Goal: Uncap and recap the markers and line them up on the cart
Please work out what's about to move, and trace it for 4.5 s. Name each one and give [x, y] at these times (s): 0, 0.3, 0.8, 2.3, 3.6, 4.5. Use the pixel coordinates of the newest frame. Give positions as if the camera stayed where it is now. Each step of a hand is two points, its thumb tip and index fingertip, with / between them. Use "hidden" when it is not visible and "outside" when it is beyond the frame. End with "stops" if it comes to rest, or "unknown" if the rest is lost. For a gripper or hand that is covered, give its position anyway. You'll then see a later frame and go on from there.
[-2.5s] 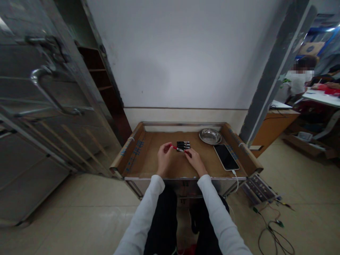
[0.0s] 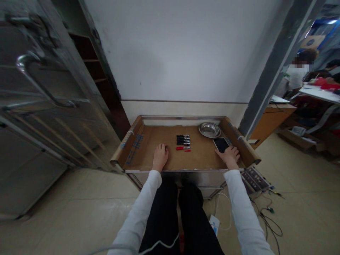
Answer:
left hand: [166, 150]/[168, 147] [166, 149]/[167, 147] [166, 149]/[166, 147] [165, 141]/[165, 142] stops
right hand: [216, 149]/[231, 146] [217, 148]/[232, 146] [215, 149]/[231, 147] [228, 148]/[220, 149] [235, 149]/[226, 152] [228, 148]/[220, 150]

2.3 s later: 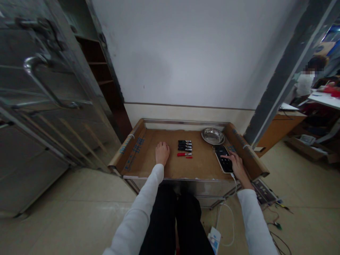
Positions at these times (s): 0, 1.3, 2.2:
right hand: [233, 157]/[224, 157] [241, 159]/[230, 161] [233, 157]/[224, 158]

